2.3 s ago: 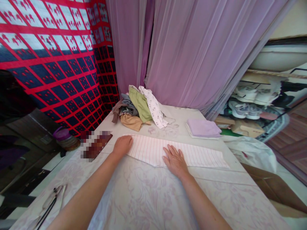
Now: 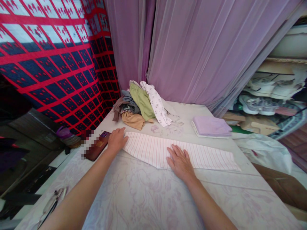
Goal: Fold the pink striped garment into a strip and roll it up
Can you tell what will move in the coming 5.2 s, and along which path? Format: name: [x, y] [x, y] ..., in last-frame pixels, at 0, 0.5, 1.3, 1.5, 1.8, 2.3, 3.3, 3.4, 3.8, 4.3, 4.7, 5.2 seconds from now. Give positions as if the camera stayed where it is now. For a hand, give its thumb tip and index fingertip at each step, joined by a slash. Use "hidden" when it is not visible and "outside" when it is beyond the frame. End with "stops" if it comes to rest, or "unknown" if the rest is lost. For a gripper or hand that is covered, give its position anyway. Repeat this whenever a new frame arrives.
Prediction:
left hand: [128, 137]/[127, 130] [143, 146]/[140, 136] [158, 162]/[159, 162] [154, 158]/[157, 157] [156, 158]/[159, 151] [160, 165]/[160, 150] [146, 160]/[149, 152] [149, 163]/[152, 154] [146, 162]/[147, 154] [142, 162]/[144, 153] [140, 157]/[141, 156] [148, 172]/[151, 158]
right hand: [168, 157]/[167, 148] [170, 156]/[168, 149] [165, 172]/[159, 164] [161, 170]/[158, 164] [157, 172]/[156, 171] [163, 171]/[159, 173] [160, 169]/[158, 158] unknown

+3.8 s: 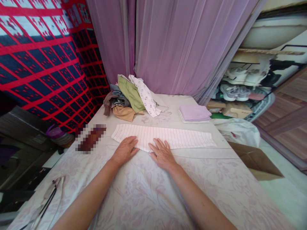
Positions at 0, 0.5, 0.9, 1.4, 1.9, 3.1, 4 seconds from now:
left hand: [138, 149]/[139, 142] [135, 149]/[136, 142] [132, 145]/[134, 144] [140, 157]/[142, 145] [148, 154]/[150, 150] [150, 149]/[150, 151] [146, 149]/[147, 148]
right hand: [151, 153]/[149, 145] [146, 152]/[145, 152] [146, 152]/[145, 152] [149, 154]/[144, 150] [168, 151]/[161, 148] [172, 148]/[169, 147] [172, 148]/[169, 147]

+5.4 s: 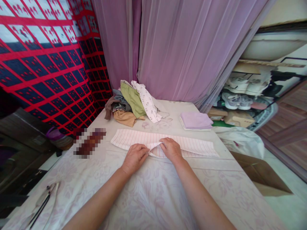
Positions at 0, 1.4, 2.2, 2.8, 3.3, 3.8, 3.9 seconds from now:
left hand: [147, 154]/[150, 151] [152, 148]/[152, 146] [152, 145]/[151, 146] [152, 146]/[152, 146] [148, 145]/[148, 142] [141, 145]/[141, 145] [141, 146]/[142, 145]
right hand: [162, 143]/[159, 142] [169, 149]/[167, 148] [170, 150]/[168, 147] [171, 152]/[167, 147] [166, 146]/[163, 145] [168, 147]/[164, 146] [168, 148]/[164, 147]

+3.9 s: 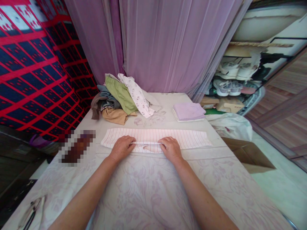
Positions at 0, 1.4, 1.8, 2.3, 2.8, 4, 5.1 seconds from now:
left hand: [134, 145]/[135, 143] [145, 135]/[145, 135] [144, 134]/[145, 134] [146, 142]/[146, 137] [140, 146]/[143, 143] [149, 153]/[152, 145] [155, 159]/[156, 147]
right hand: [162, 144]/[158, 143] [157, 151]/[157, 151] [157, 145]/[158, 148] [158, 144]/[159, 146] [166, 150]/[164, 149] [166, 143]/[166, 144] [165, 147]/[163, 148]

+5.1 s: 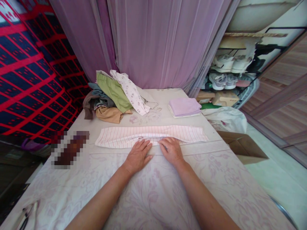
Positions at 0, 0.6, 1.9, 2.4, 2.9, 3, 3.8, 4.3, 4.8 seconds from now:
left hand: [151, 157]/[152, 145] [147, 156]/[148, 146] [124, 147]/[126, 143] [116, 148]/[120, 147] [117, 149]/[120, 147] [117, 148]/[119, 146] [115, 132]/[116, 130] [112, 129]/[112, 129] [120, 145]/[121, 142]
right hand: [161, 144]/[159, 145] [144, 133]/[144, 136] [148, 143]/[142, 144] [152, 143]/[146, 144] [154, 144]/[147, 143] [154, 145]/[148, 143] [160, 133]/[157, 130] [164, 127]/[162, 127] [153, 141]/[150, 139]

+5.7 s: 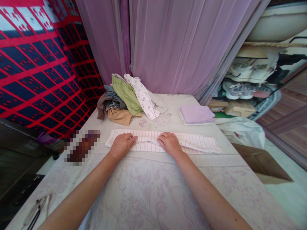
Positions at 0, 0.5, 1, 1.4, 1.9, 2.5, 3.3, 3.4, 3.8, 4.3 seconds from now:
left hand: [135, 142]/[137, 139] [134, 143]/[137, 141] [137, 146]/[139, 142] [135, 146]/[138, 144] [136, 150]/[137, 149] [140, 150]/[142, 148] [160, 150]/[162, 147] [161, 149]/[162, 147] [161, 146]/[161, 145] [165, 145]/[164, 145]
right hand: [158, 140]/[158, 141] [162, 139]/[160, 140] [160, 145]/[159, 143] [162, 144]/[159, 143] [166, 148]/[160, 146] [157, 150]/[154, 149] [183, 151]/[180, 145] [181, 150]/[178, 145] [178, 149]/[175, 147] [185, 150]/[180, 149]

